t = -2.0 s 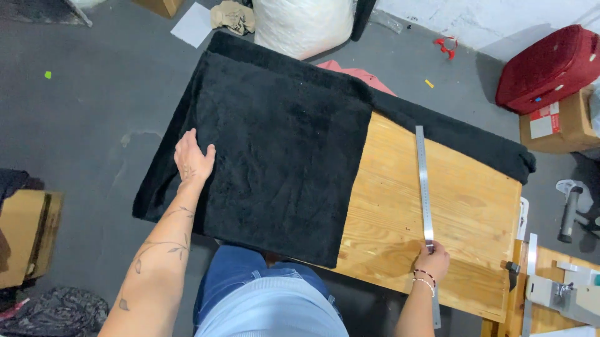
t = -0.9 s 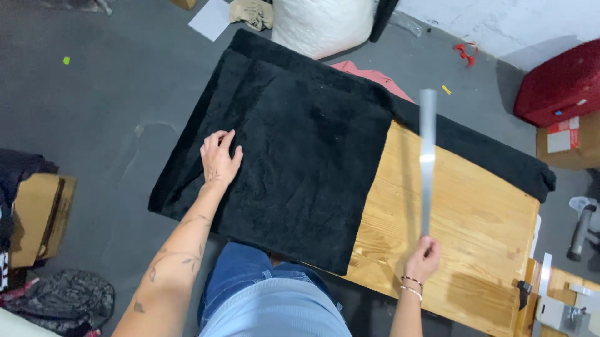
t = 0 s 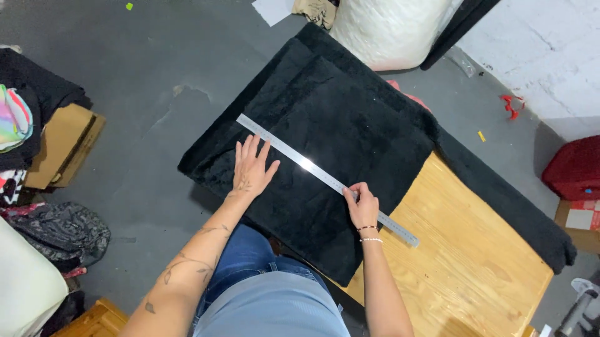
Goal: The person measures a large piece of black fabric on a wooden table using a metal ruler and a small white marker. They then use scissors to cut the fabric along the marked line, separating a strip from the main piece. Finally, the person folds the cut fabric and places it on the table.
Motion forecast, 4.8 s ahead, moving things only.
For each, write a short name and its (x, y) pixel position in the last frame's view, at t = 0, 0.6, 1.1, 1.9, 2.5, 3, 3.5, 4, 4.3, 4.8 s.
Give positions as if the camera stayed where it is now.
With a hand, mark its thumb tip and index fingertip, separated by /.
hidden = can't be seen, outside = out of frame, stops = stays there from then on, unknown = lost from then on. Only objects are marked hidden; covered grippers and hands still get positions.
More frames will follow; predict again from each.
metal ruler: (327, 179) (322, 175) (321, 173) (316, 175) (322, 161) (293, 218) (289, 220) (283, 219) (287, 222) (287, 222)
left hand: (277, 160)/(268, 143) (280, 160)/(268, 139) (279, 158)/(268, 135) (272, 162)/(269, 143) (271, 163)/(275, 161) (206, 173)/(204, 166) (199, 167)/(200, 163) (202, 167)/(198, 160) (199, 163)/(197, 156) (198, 162)/(195, 156)
right hand: (342, 189)/(350, 193) (387, 209)/(387, 207) (391, 238)/(402, 224) (380, 227)/(385, 217) (387, 236)/(396, 227) (370, 273)/(373, 264) (366, 274)/(368, 265) (355, 277)/(361, 266) (360, 284)/(359, 273) (358, 283)/(356, 275)

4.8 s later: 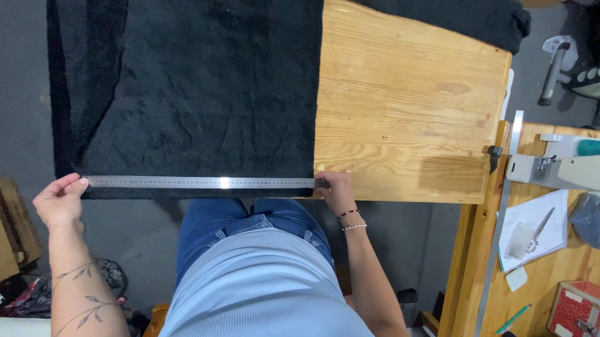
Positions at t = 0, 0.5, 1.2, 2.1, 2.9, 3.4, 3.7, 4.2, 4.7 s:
metal ruler: (210, 183) (240, 171) (389, 81) (380, 82) stops
black plush fabric: (202, 86) (202, 86) (202, 86) (200, 73) (195, 71) (196, 74) (192, 70) (195, 66) (204, 70)
left hand: (87, 178)/(77, 174) (87, 174)/(83, 175) (134, 127)/(121, 109) outside outside (283, 6)/outside outside outside outside
right hand: (320, 188)/(313, 183) (339, 185)/(337, 173) (381, 168)/(394, 164) (294, 196)/(292, 196) (285, 186)/(287, 200) (281, 186)/(287, 203) (280, 191)/(279, 194) (289, 195)/(286, 204) (299, 194)/(296, 208)

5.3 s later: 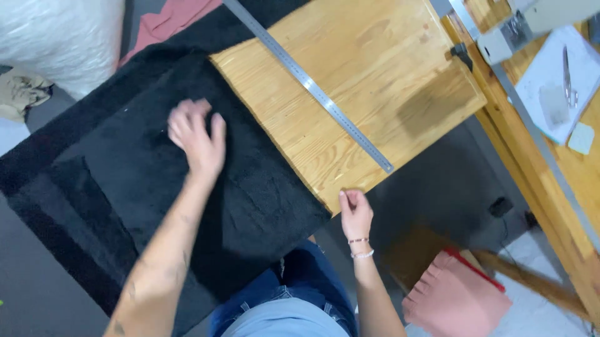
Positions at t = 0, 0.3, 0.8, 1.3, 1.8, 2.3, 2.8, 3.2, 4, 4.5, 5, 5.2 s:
metal ruler: (308, 83) (310, 88) (296, 113) (296, 113) (296, 113) (296, 113) (296, 113) (296, 113) (326, 77) (315, 76) (197, 77) (156, 113)
black plush fabric: (171, 185) (171, 185) (171, 185) (193, 186) (188, 197) (189, 196) (170, 213) (170, 213) (188, 187) (182, 198) stops
left hand: (218, 116)/(209, 109) (224, 224)/(212, 210) (200, 276)/(185, 271) (180, 324)/(181, 328) (187, 324)/(190, 324) (194, 318)/(196, 321) (192, 250)/(183, 243) (129, 238)/(87, 247) (50, 195)/(17, 212) (164, 236)/(152, 235) (176, 235)/(169, 232) (172, 230)/(166, 227)
right hand: (341, 193)/(345, 196) (339, 138)/(345, 126) (235, 176)/(220, 155) (253, 225)/(238, 211) (262, 266)/(243, 271) (266, 279)/(250, 281) (234, 242)/(227, 244) (234, 222)/(229, 227) (354, 112)/(366, 98) (337, 101)/(342, 91) (253, 61)/(254, 62) (183, 84)/(195, 79)

